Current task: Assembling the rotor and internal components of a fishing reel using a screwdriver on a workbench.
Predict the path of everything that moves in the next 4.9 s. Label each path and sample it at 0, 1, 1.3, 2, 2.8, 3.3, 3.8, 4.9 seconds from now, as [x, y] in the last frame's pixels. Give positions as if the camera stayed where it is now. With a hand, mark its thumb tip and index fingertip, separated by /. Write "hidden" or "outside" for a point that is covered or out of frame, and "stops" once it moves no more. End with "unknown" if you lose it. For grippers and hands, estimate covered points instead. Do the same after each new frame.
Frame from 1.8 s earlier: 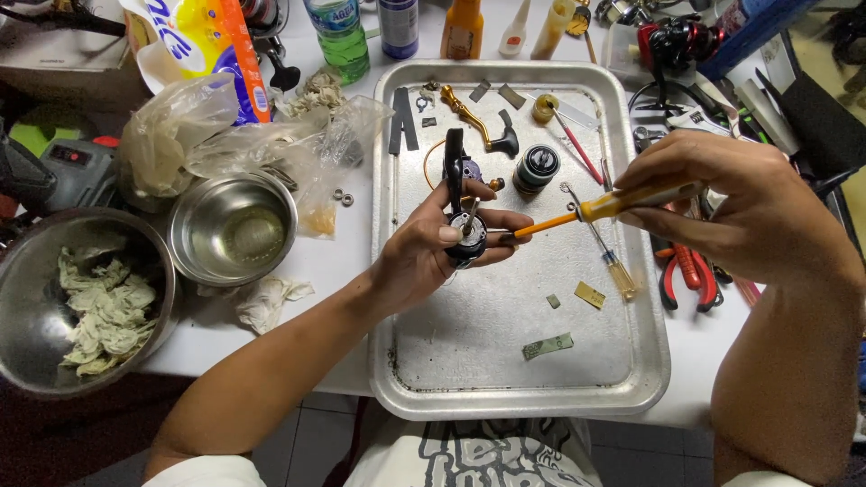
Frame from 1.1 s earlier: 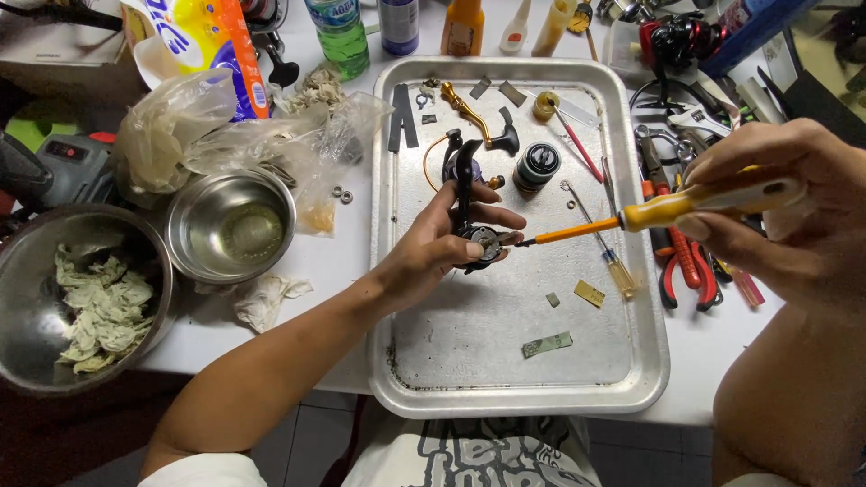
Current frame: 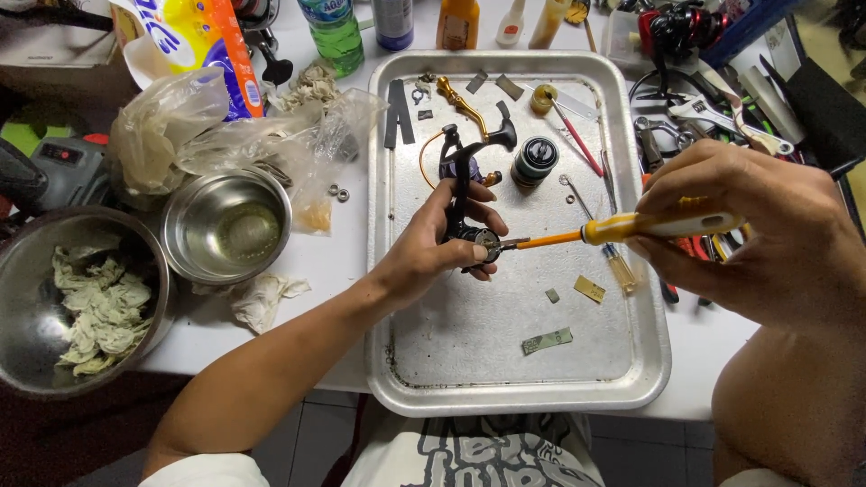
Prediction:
black fishing reel body: [465, 223] [465, 223] [465, 224] [465, 224] [460, 219] [460, 219] [457, 213] [444, 201]
yellow-handled screwdriver with orange shaft: [612, 230] [605, 238] [605, 240] [600, 239] [590, 229] [587, 231] [583, 238] [564, 325]
left hand: [483, 251]/[490, 198] [485, 253]/[488, 200] [484, 256]/[488, 202] [484, 255]/[490, 204] [479, 247]/[485, 198] [477, 248]/[483, 198] [471, 242]/[477, 193] [456, 224]/[464, 174]
right hand: [620, 240]/[647, 210] [620, 251]/[641, 214] [619, 252]/[639, 219] [620, 251]/[638, 202] [634, 223]/[695, 220] [653, 222]/[651, 200] [645, 234]/[666, 230] [635, 186]/[651, 159]

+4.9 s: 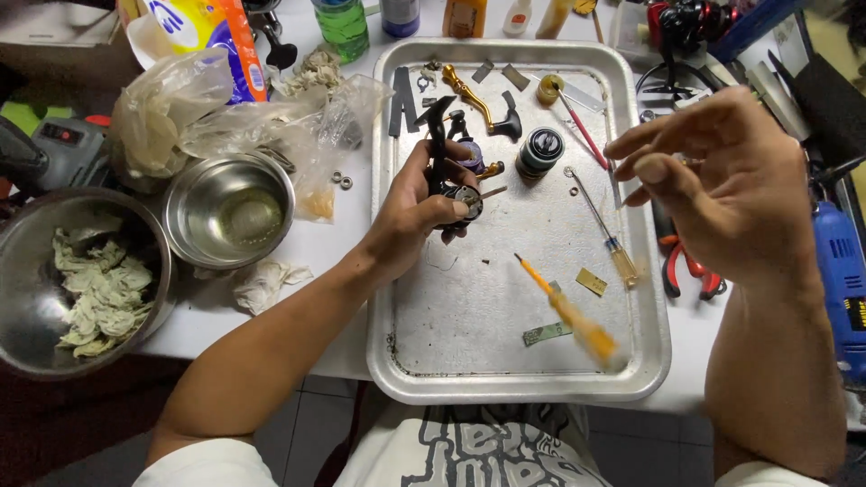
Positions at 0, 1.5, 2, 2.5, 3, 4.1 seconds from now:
black fishing reel body: [448, 187] [441, 191] [456, 213] [475, 223] [476, 224] [466, 206]
yellow-handled screwdriver with orange shaft: [568, 311] [518, 250] [576, 215] [550, 223] [552, 229] [568, 209]
tiny dark screw: [486, 261] [482, 260] [524, 227] hidden hidden hidden
left hand: [459, 209]/[468, 159] [443, 221]/[463, 140] [474, 255]/[487, 164] [493, 266]/[506, 191] [495, 269]/[506, 199] [480, 230]/[489, 169]
right hand: [644, 169]/[660, 143] [502, 268]/[494, 256] [537, 228]/[529, 226] [510, 247]/[507, 247] [513, 246]/[515, 242] [569, 224]/[537, 201]

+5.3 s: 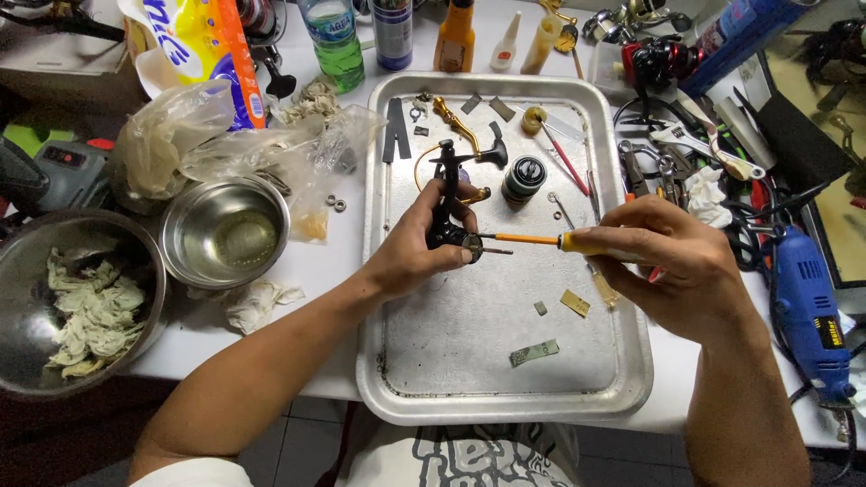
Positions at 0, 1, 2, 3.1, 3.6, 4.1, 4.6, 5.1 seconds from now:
black fishing reel body: [449, 223] [454, 223] [450, 226] [444, 219] [442, 221] [445, 223] [439, 210] [408, 176]
yellow-handled screwdriver with orange shaft: [571, 242] [573, 243] [570, 256] [565, 236] [563, 234] [568, 235] [594, 209] [483, 237]
left hand: [465, 255]/[478, 195] [469, 253]/[480, 194] [469, 259]/[474, 193] [465, 251]/[465, 187] [464, 252]/[461, 185] [467, 255]/[461, 184] [470, 239]/[453, 168] [419, 191]/[411, 135]
right hand: [593, 253]/[574, 240] [591, 255]/[572, 240] [593, 274]/[600, 245] [611, 247]/[620, 234] [609, 230]/[621, 250] [639, 235]/[623, 216] [660, 202]/[659, 194] [483, 255]/[475, 233]

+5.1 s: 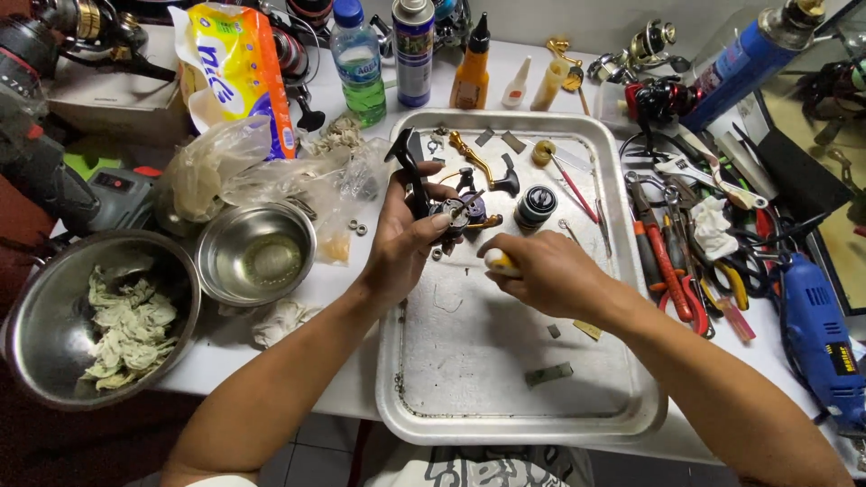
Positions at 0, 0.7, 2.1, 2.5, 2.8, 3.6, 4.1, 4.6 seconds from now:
black fishing reel body: [430, 203] [447, 216] [463, 238] [472, 244] [474, 247] [465, 243] stops
yellow-handled screwdriver with orange shaft: [498, 261] [475, 262] [560, 293] [557, 305] [556, 317] [568, 304] [605, 305] [615, 289]
left hand: [441, 217]/[433, 167] [450, 236]/[453, 174] [493, 280]/[482, 214] [498, 284]/[490, 220] [502, 287]/[495, 224] [494, 280]/[480, 214] stops
right hand: [498, 278]/[490, 257] [485, 284]/[483, 272] [511, 271]/[511, 271] [517, 276]/[515, 273] [521, 282]/[515, 282] [526, 305]/[509, 283] [559, 298]/[537, 271] [645, 304]/[651, 276]

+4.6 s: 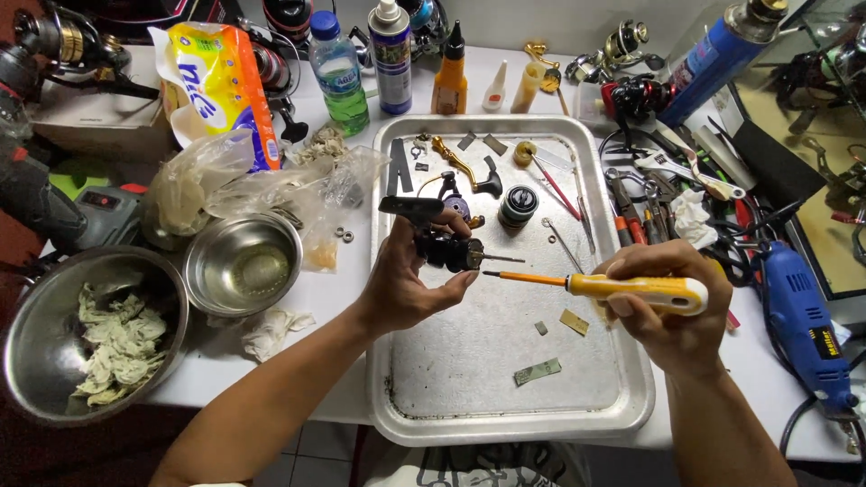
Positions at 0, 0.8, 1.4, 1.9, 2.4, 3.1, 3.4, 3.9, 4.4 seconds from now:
yellow-handled screwdriver with orange shaft: [590, 285] [572, 272] [563, 250] [563, 254] [557, 255] [559, 258] [564, 259] [561, 273] [543, 295]
left hand: [472, 277]/[452, 219] [470, 268]/[453, 224] [466, 258]/[445, 217] [468, 264]/[444, 222] [464, 257]/[447, 216] [467, 263]/[455, 222] [470, 268]/[455, 216] [473, 275]/[464, 228] [474, 274]/[460, 251]
right hand: [619, 299]/[625, 270] [597, 294]/[616, 258] [626, 259]/[617, 233] [633, 249]/[616, 262] [620, 240]/[607, 277] [621, 228]/[609, 286] [621, 265]/[613, 245] [586, 272]/[585, 284] [544, 310]/[553, 322]

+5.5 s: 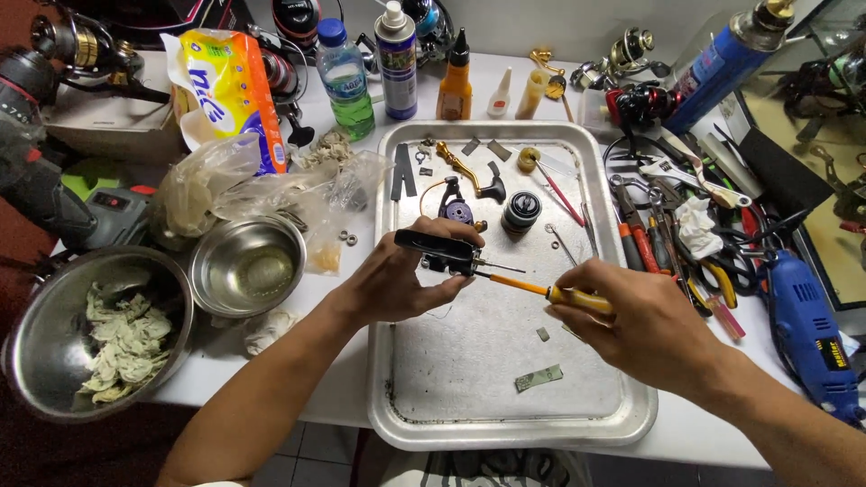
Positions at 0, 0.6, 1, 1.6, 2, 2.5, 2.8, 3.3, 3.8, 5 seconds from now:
black fishing reel body: [442, 254] [449, 256] [453, 255] [451, 267] [452, 270] [452, 268] [457, 271] [458, 269] [456, 263] [447, 260]
yellow-handled screwdriver with orange shaft: [555, 294] [555, 300] [566, 305] [577, 293] [572, 295] [563, 295] [566, 309] [565, 307] [554, 293] [563, 289]
left hand: [470, 276]/[451, 253] [468, 284]/[481, 247] [472, 284]/[444, 265] [472, 300]/[442, 264] [473, 304]/[447, 266] [472, 307]/[447, 267] [477, 307]/[488, 259] [474, 304]/[484, 225] [473, 293]/[475, 243] [468, 295]/[439, 264]
right hand: [554, 309]/[555, 282] [547, 317]/[561, 304] [555, 326]/[564, 301] [582, 308]/[573, 288] [575, 312]/[568, 289] [575, 309]/[566, 286] [562, 330]/[560, 305] [557, 335]/[568, 312] [551, 303]/[556, 308] [578, 296]/[570, 282]

